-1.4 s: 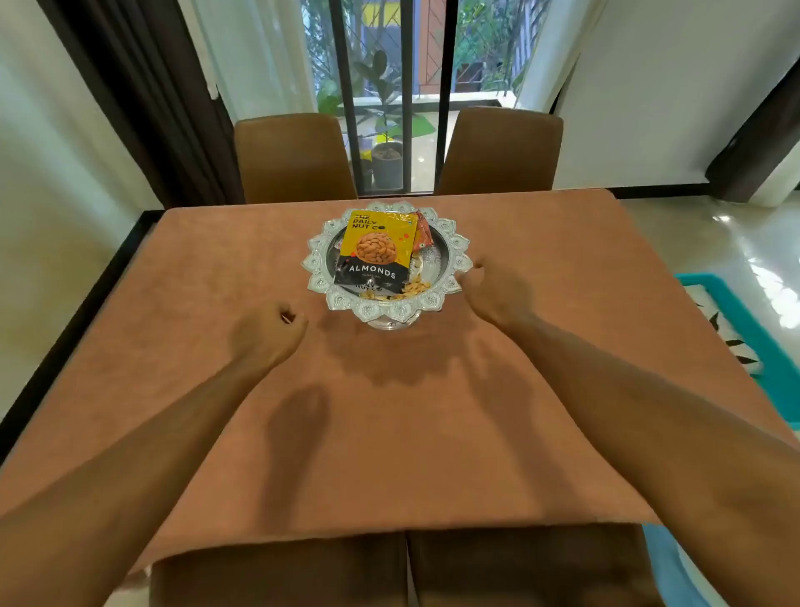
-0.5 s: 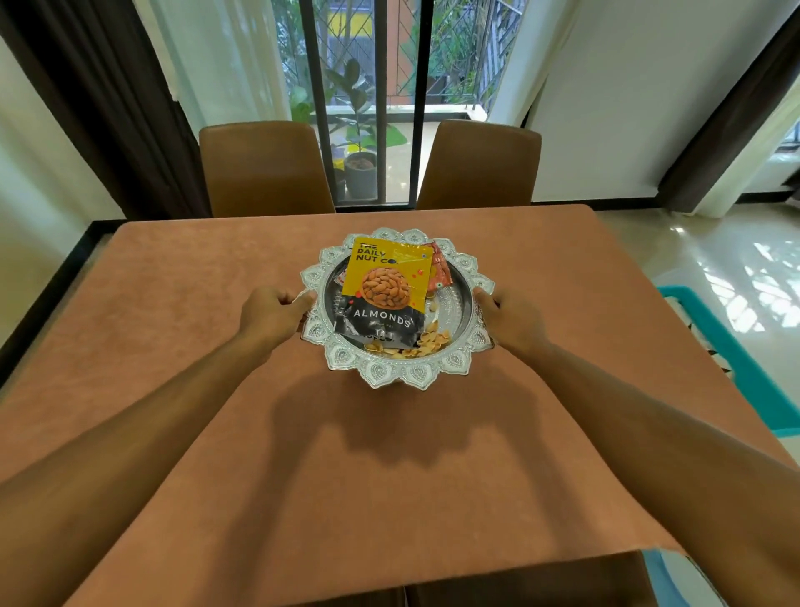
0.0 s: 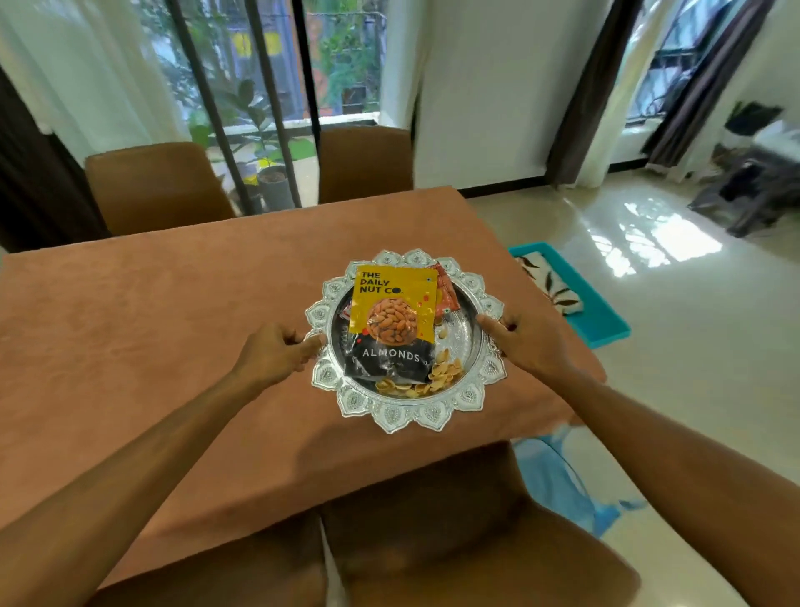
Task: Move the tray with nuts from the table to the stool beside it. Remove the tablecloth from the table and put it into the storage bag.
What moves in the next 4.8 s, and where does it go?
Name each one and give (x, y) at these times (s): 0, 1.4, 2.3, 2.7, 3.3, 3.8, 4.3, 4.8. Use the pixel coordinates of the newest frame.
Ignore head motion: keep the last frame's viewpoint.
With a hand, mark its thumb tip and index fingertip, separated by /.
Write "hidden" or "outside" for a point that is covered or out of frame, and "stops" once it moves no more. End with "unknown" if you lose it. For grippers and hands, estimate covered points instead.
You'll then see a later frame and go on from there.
ornate silver tray with nut packets: (405, 335) (716, 341) (582, 305) stops
left hand: (326, 336)/(308, 359) (645, 347)/(643, 356) (579, 347)/(586, 349) (575, 344)/(582, 346) (605, 344)/(599, 340) (660, 389)/(656, 387) (668, 481)/(664, 475) (494, 422)/(463, 416)
right hand: (482, 314)/(511, 343) (764, 335)/outside (585, 281)/(588, 285) (588, 281)/(577, 286) (599, 271)/(602, 273) (626, 331)/(628, 330) (617, 419)/(632, 416) (494, 366)/(485, 347)

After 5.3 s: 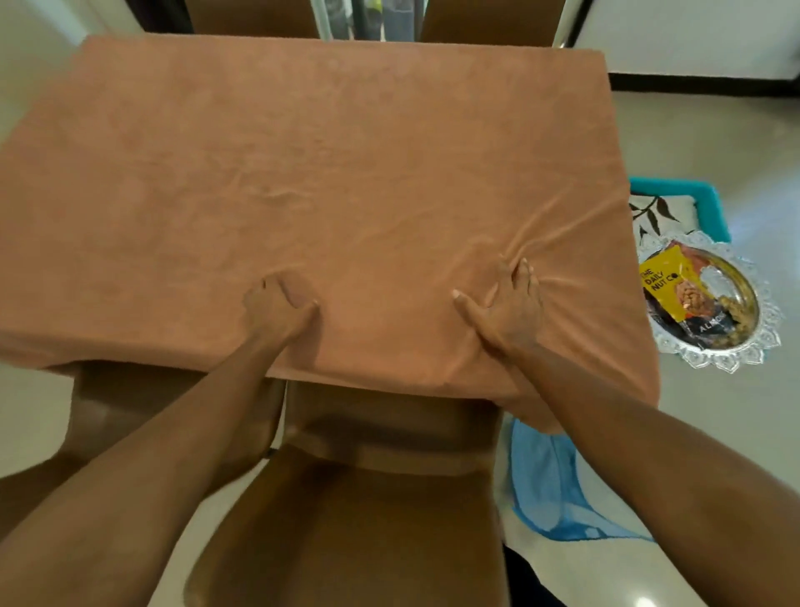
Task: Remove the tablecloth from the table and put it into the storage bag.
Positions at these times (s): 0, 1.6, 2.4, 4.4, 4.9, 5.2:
orange-brown tablecloth: (338, 200) (245, 194) (266, 203) (300, 217) (325, 242) (311, 257)
left hand: (314, 299)/(279, 283) (59, 248)/(64, 251) (182, 268)/(188, 264) unknown
right hand: (458, 292)/(505, 257) (245, 261)/(299, 218) (244, 270)/(303, 226) (240, 233)/(248, 235) (309, 149)/(376, 152) unknown

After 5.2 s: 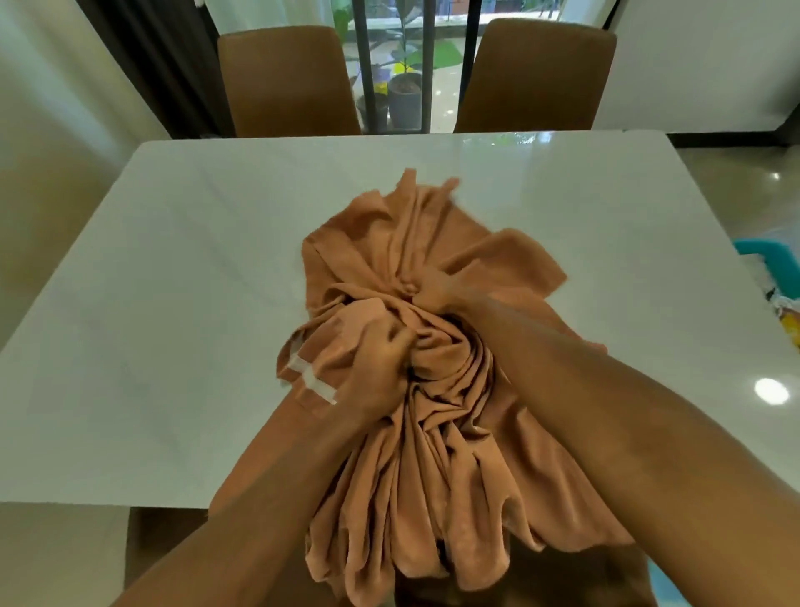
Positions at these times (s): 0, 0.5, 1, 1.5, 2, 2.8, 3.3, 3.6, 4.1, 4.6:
orange-brown tablecloth: (419, 363) (438, 389) (403, 370) (336, 348) (330, 380) (330, 386) (380, 427) (584, 523) outside outside
left hand: (406, 356)/(412, 345) (411, 345)/(411, 321) (313, 213)/(313, 230) (244, 240)/(233, 232) (329, 378)/(336, 351) (284, 353)/(266, 328) (385, 397)/(403, 405) (589, 439)/(587, 457) outside (795, 605)/(748, 577)

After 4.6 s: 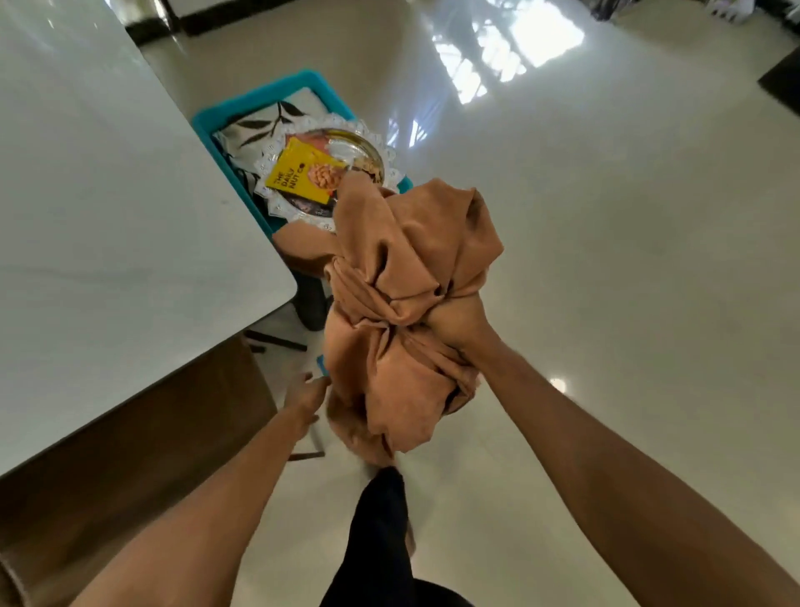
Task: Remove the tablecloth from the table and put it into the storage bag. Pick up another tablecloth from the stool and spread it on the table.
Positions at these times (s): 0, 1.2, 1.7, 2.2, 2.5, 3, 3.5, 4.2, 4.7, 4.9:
orange-brown tablecloth: (398, 315) hidden hidden (391, 369) (389, 363) (389, 362) (383, 373) (394, 365) stops
blue mesh storage bag: (322, 365) hidden (419, 367) (400, 364) (396, 364) (391, 364) (394, 356) (385, 337) stops

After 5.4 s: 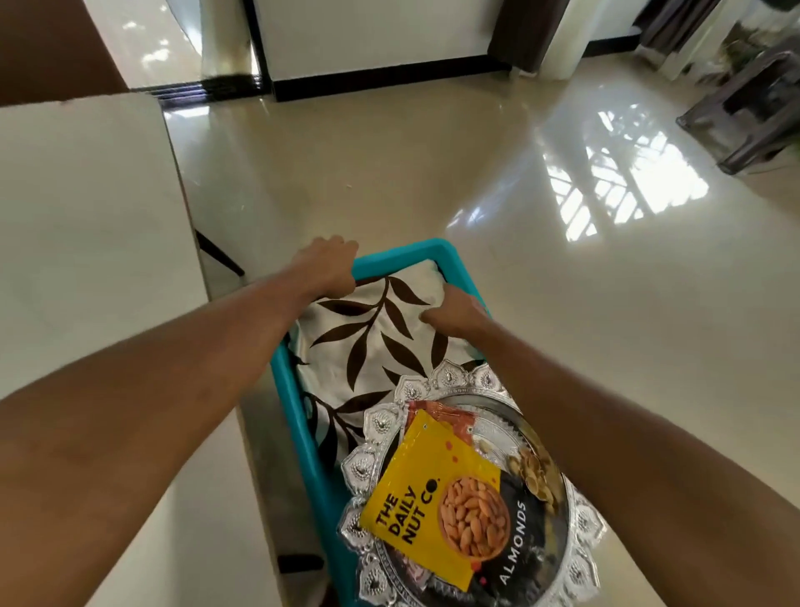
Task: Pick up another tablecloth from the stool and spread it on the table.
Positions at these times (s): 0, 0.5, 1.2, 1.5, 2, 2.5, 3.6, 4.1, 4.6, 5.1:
cream tablecloth with brown leaf pattern: (372, 340) (373, 338) (375, 334) (392, 293) (449, 227) hidden outside hidden hidden outside
left hand: (346, 279)/(352, 250) (346, 291)/(360, 251) (354, 282)/(356, 269) (349, 258)/(346, 258) (267, 235)/(292, 216) outside unknown
right hand: (418, 318)/(435, 299) (407, 329)/(433, 319) (402, 311)/(408, 272) (414, 270)/(423, 225) (467, 185)/(497, 105) unknown

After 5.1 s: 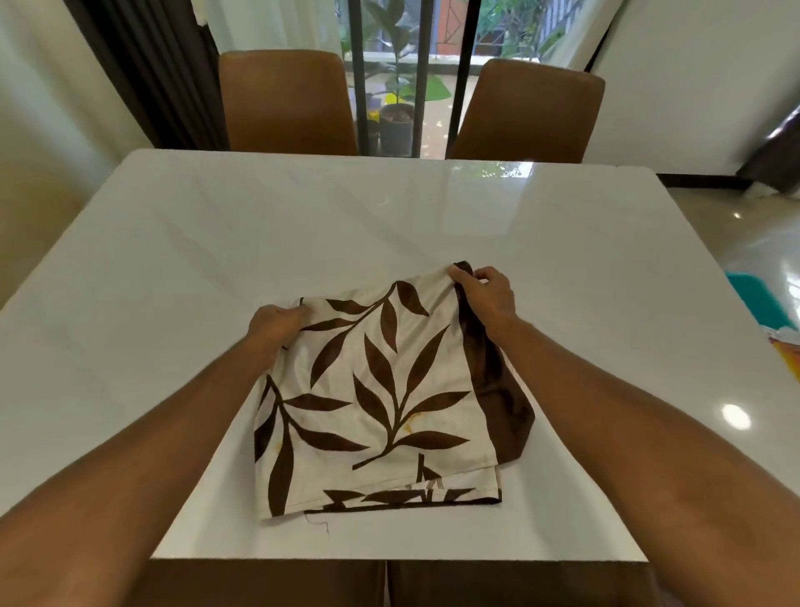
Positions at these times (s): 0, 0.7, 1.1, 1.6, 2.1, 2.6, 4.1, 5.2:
cream tablecloth with brown leaf pattern: (388, 394) (361, 365) (355, 332) (352, 329) (356, 334) (359, 334) (256, 294) (312, 365)
left hand: (311, 305)/(300, 320) (230, 328)/(226, 334) (281, 437)/(257, 433) (349, 408)/(347, 401) (337, 378)/(337, 351) (364, 353)/(372, 323) (228, 348)/(243, 328) (311, 280)/(306, 266)
right hand: (453, 265)/(465, 280) (397, 224)/(413, 200) (322, 410)/(338, 359) (395, 379)/(385, 380) (446, 368)/(430, 348) (466, 325)/(426, 331) (313, 355)/(310, 331) (365, 293)/(366, 284)

